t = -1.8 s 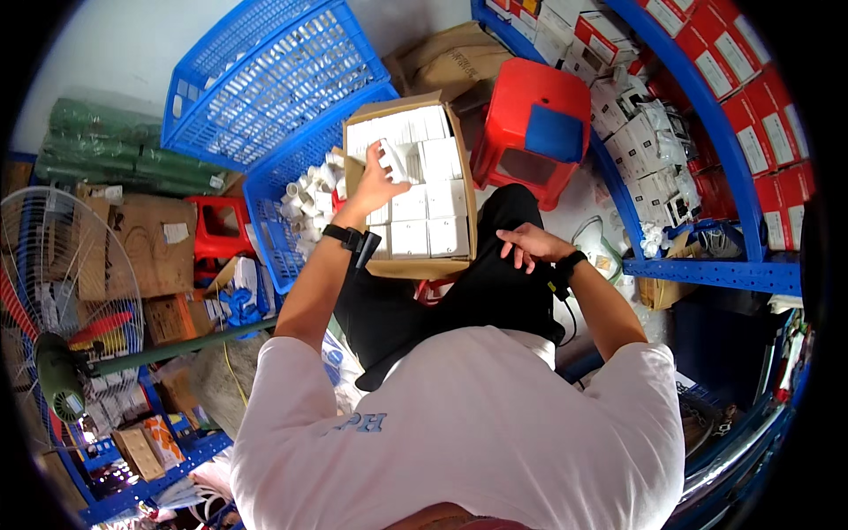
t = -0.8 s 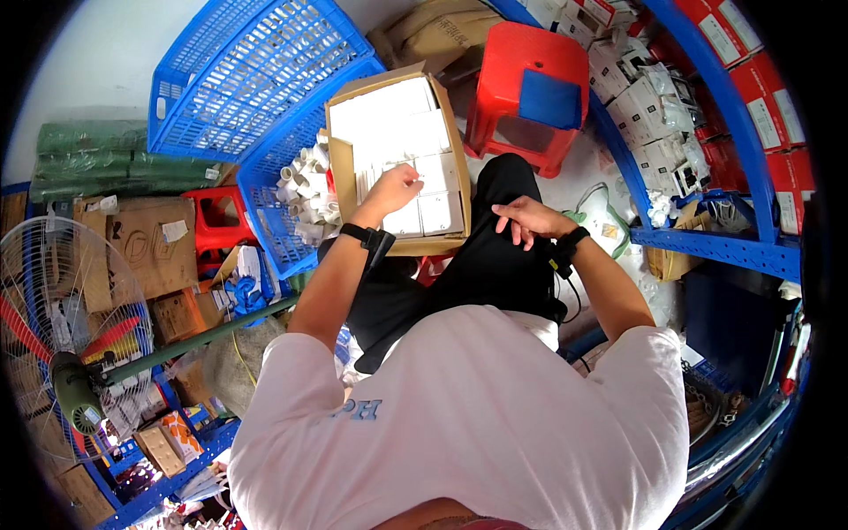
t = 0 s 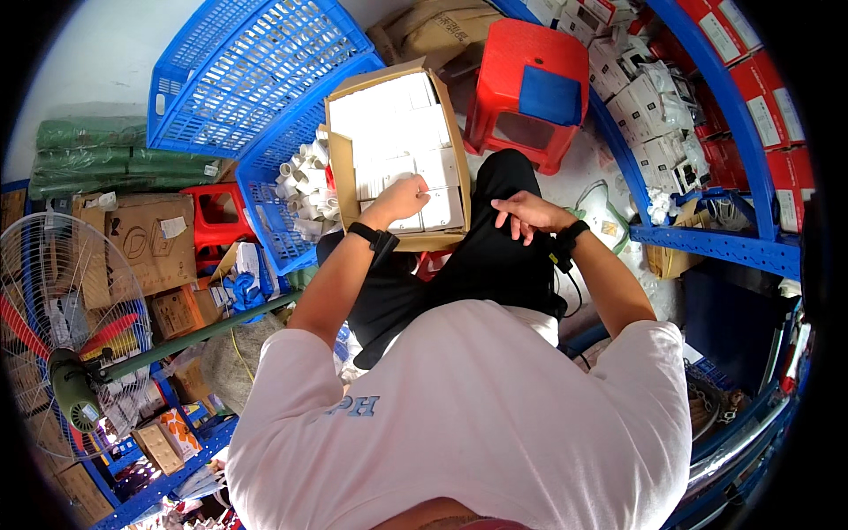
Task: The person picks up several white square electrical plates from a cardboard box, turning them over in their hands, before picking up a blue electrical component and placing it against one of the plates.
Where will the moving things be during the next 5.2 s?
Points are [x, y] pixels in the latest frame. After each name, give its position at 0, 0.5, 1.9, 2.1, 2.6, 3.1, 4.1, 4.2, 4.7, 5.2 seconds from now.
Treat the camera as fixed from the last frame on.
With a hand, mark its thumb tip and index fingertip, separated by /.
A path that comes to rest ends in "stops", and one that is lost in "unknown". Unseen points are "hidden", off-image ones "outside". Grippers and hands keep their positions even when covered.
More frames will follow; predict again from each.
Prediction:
white square electrical plate: hidden hidden [401, 207] [401, 207] [402, 207] [442, 218] [426, 228] [426, 227] [377, 159] [394, 138]
left hand: [426, 195]/[423, 194] [423, 194]/[422, 191] [405, 193]/[402, 193] [405, 190]/[403, 190] [405, 197]/[404, 191] [432, 254]/[423, 219] [430, 264]/[421, 208] [429, 259]/[410, 200] [362, 152]/[379, 146] [390, 123]/[388, 135]
right hand: [494, 202]/[502, 227] [495, 201]/[501, 227] [496, 200]/[502, 226] [496, 201]/[502, 226] [487, 205]/[483, 194] [428, 258]/[436, 159] [429, 282]/[417, 197] [428, 277]/[420, 192] [483, 167]/[465, 187] [503, 177]/[487, 190]

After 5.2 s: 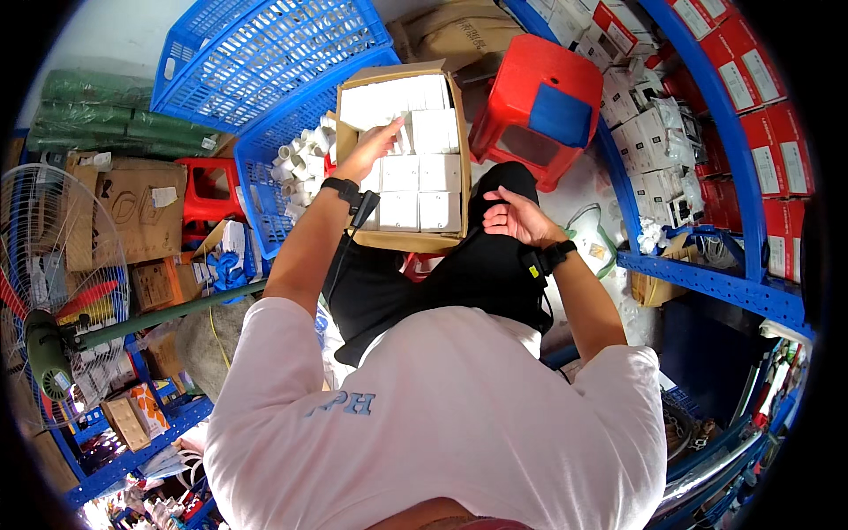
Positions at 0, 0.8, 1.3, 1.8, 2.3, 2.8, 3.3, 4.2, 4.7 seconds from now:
white square electrical plate: [440, 212] [440, 212] [440, 212] [440, 212] [440, 210] [417, 205] [433, 227] [416, 237] [437, 220]
left hand: [400, 120]/[395, 131] [402, 123]/[410, 128] [414, 131]/[401, 129] [431, 172]/[430, 172] [430, 204]/[431, 191] [399, 197]/[398, 184] [420, 226]/[424, 207] [441, 272]/[402, 183] [445, 285]/[415, 188]
right hand: [504, 188]/[487, 198] [504, 186]/[484, 196] [501, 186]/[482, 195] [500, 184]/[482, 194] [501, 185]/[483, 194] [495, 188]/[479, 197] [461, 205]/[441, 218] [448, 278]/[446, 182] [441, 261]/[446, 177]

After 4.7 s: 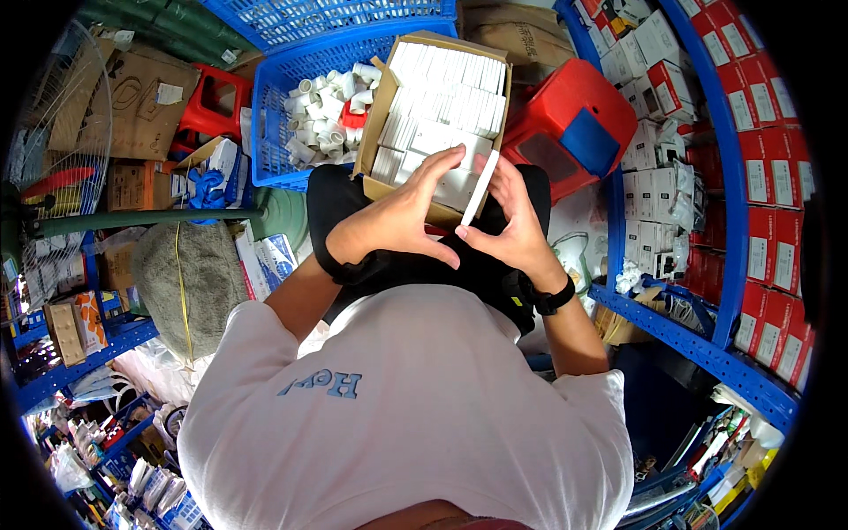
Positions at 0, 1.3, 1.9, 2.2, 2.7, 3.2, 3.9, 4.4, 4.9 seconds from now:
white square electrical plate: [480, 189] [460, 207] [434, 102] [443, 106] hidden hidden hidden hidden hidden
left hand: [456, 258]/[463, 153] [454, 245]/[466, 167] [438, 128]/[429, 80] [448, 132]/[441, 83] [396, 88]/[381, 66] [388, 105]/[391, 91] [388, 99]/[388, 85] stops
right hand: [461, 232]/[490, 154] [457, 215]/[457, 189] [492, 193]/[494, 220] [495, 195]/[499, 222] [514, 137]/[514, 136] [502, 100]/[508, 99] [503, 93]/[508, 92] stops

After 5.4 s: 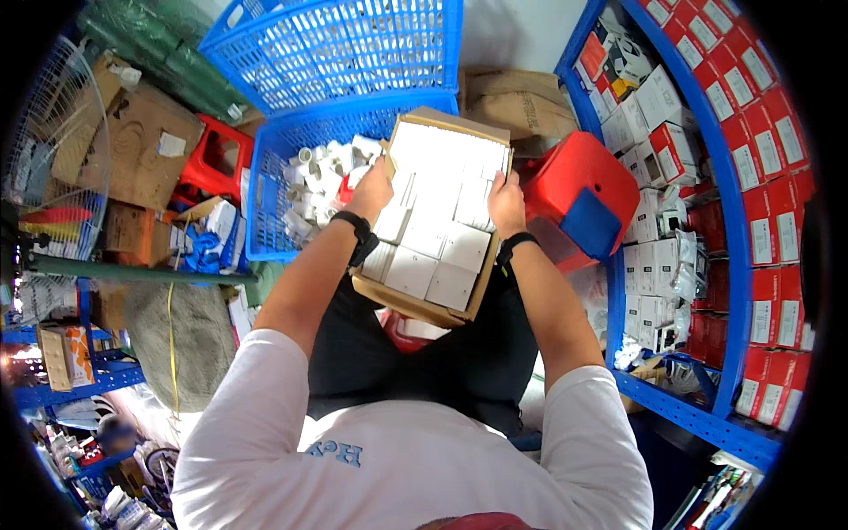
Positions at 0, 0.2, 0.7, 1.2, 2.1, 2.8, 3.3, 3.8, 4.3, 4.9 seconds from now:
white square electrical plate: hidden hidden hidden hidden hidden [445, 232] [433, 333] [445, 319] [454, 307] [430, 310]
left hand: [385, 180]/[383, 158] [399, 179]/[395, 148] [421, 194]/[398, 176] [448, 194]/[432, 178] [425, 232]/[413, 201] [423, 210]/[429, 206] [410, 309]/[432, 299] [398, 295]/[412, 275] [409, 283]/[444, 285] [418, 316]/[443, 278]
right hand: [499, 173]/[505, 177] [496, 173]/[503, 175] [497, 172]/[495, 176] [491, 363]/[501, 397] [483, 368]/[500, 396] [490, 362]/[506, 388] [468, 297]/[424, 294] [443, 325]/[446, 283] [450, 311]/[461, 266] [442, 358]/[476, 270]

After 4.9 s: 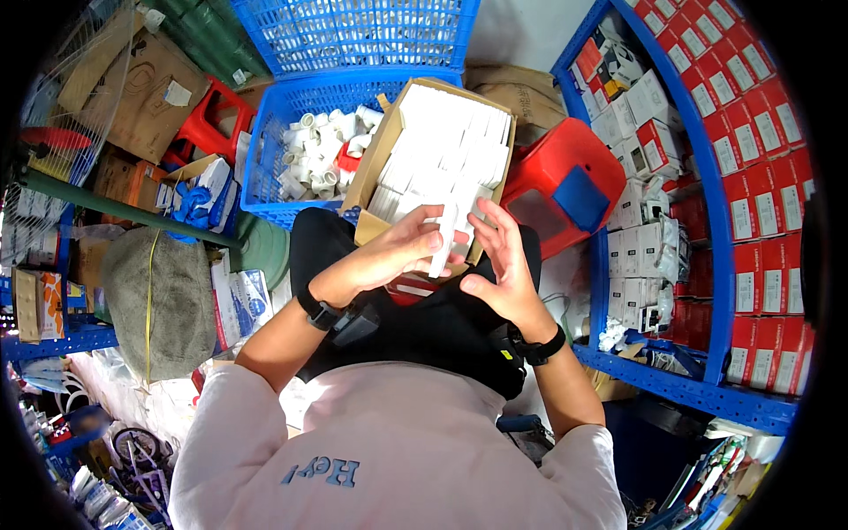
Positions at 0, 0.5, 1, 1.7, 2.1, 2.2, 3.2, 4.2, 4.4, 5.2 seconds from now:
white square electrical plate: [444, 238] [450, 242] [469, 242] [450, 259] [431, 219] [432, 174] [440, 150] hidden hidden hidden
white square electrical plate: hidden hidden hidden hidden hidden hidden hidden hidden [433, 189] [442, 241]
left hand: [437, 235]/[454, 214] [445, 294]/[451, 197] [425, 324]/[434, 182] [441, 317]/[461, 218] [427, 265]/[435, 187] [429, 208]/[428, 142] [439, 171]/[443, 128] [431, 173]/[431, 150] [426, 181]/[423, 163] [418, 215]/[436, 209]
right hand: [455, 288]/[489, 203] [460, 280]/[472, 213] [444, 293]/[478, 208] [442, 302]/[481, 216] [469, 305]/[468, 304] [477, 303]/[475, 311] [487, 284]/[473, 287] [489, 282]/[476, 281] [490, 282]/[476, 281] [492, 236]/[461, 230]

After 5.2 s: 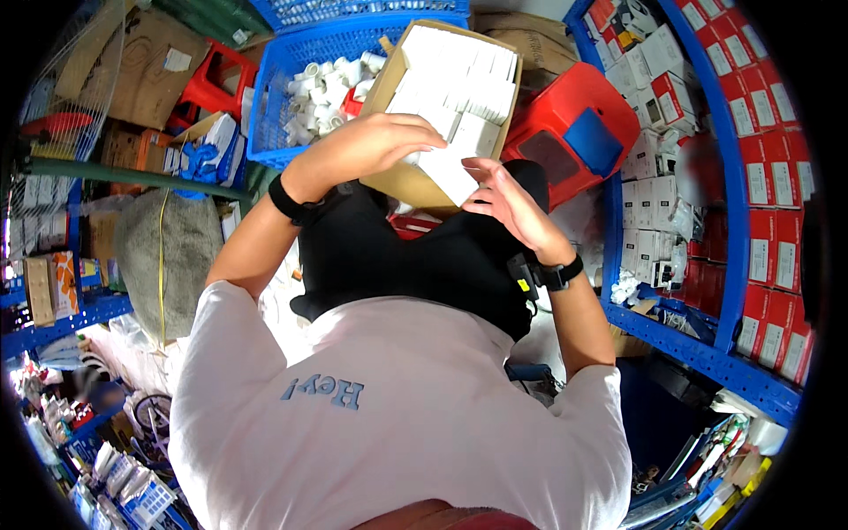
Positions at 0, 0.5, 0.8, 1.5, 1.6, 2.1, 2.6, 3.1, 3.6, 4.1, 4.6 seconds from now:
white square electrical plate: [448, 174] [478, 187] [472, 194] [445, 170] [445, 154] [441, 81] [434, 82] [432, 83] hidden hidden hidden
left hand: [422, 146]/[440, 140] [446, 240]/[452, 140] [468, 252]/[475, 156] [444, 214]/[446, 135] [441, 194]/[446, 121] [438, 107]/[435, 59] [441, 106]/[435, 66] [429, 102]/[435, 68] [450, 142]/[436, 139] [444, 145]/[432, 144] [428, 148]/[418, 144]
right hand: [499, 169]/[468, 164] [469, 237]/[506, 145] [463, 245]/[504, 154] [496, 229]/[492, 246] [487, 235]/[489, 254] [499, 216]/[493, 231] [501, 212]/[492, 227] [501, 211]/[487, 223] [501, 210]/[486, 221] [497, 207]/[481, 215] [501, 211]/[480, 203]

